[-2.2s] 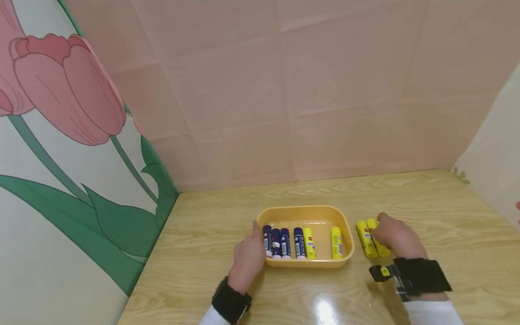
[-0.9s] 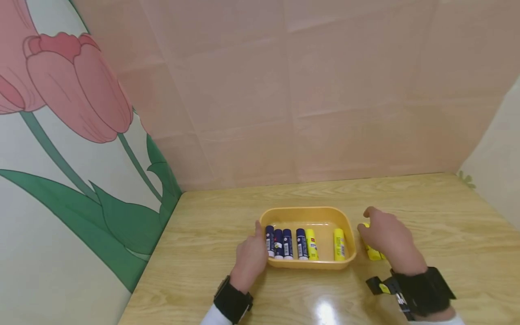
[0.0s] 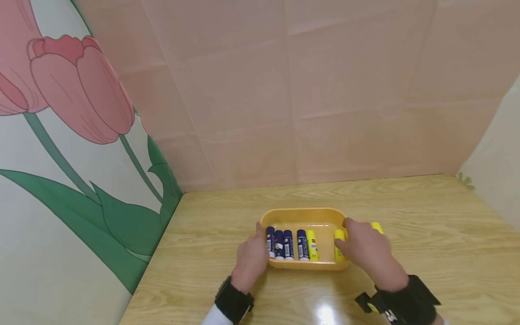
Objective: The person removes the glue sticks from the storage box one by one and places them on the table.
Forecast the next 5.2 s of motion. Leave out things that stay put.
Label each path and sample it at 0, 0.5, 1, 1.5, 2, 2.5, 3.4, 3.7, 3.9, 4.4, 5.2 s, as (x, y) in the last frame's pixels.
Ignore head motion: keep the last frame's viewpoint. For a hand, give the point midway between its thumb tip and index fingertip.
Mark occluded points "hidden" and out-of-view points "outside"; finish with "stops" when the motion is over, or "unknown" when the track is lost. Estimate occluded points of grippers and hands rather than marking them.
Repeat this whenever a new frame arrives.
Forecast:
yellow glue stick: (339, 246) (339, 246) hidden hidden hidden hidden hidden hidden hidden (325, 225) (343, 218)
right hand: (355, 236) (350, 244) (347, 246) (346, 242) (345, 238) (341, 232) (338, 232) (337, 230) (337, 228) (337, 221) (351, 212)

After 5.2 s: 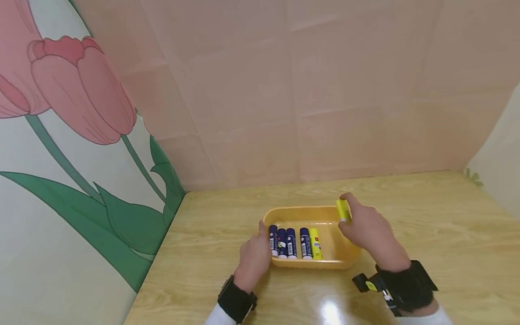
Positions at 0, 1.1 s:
yellow glue stick: (346, 217) (364, 214)
right hand: (354, 211) (372, 206)

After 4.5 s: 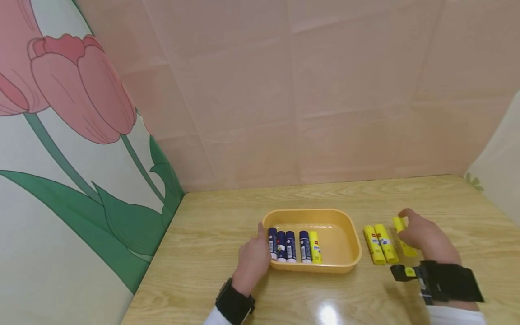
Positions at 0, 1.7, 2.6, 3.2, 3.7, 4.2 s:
right hand: (416, 227) (411, 231) (417, 237) (417, 238) unknown

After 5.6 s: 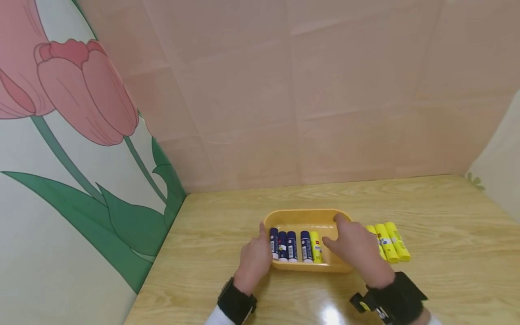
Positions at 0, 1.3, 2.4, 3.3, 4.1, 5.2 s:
yellow glue stick: (316, 247) (316, 247) hidden (317, 240) (326, 227) (378, 219)
right hand: (343, 230) (329, 239) (332, 229) (331, 227) (337, 216) (388, 206)

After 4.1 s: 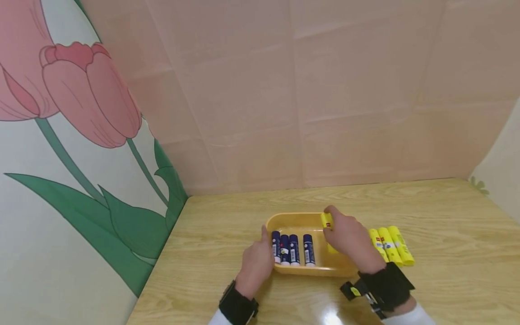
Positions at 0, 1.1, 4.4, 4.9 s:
yellow glue stick: (329, 232) (381, 224) (412, 243) (411, 243)
right hand: (339, 221) (391, 212) (423, 232) (426, 235)

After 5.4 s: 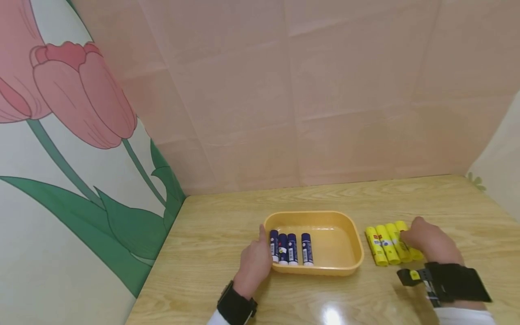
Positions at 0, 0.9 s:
right hand: (424, 237) (412, 222)

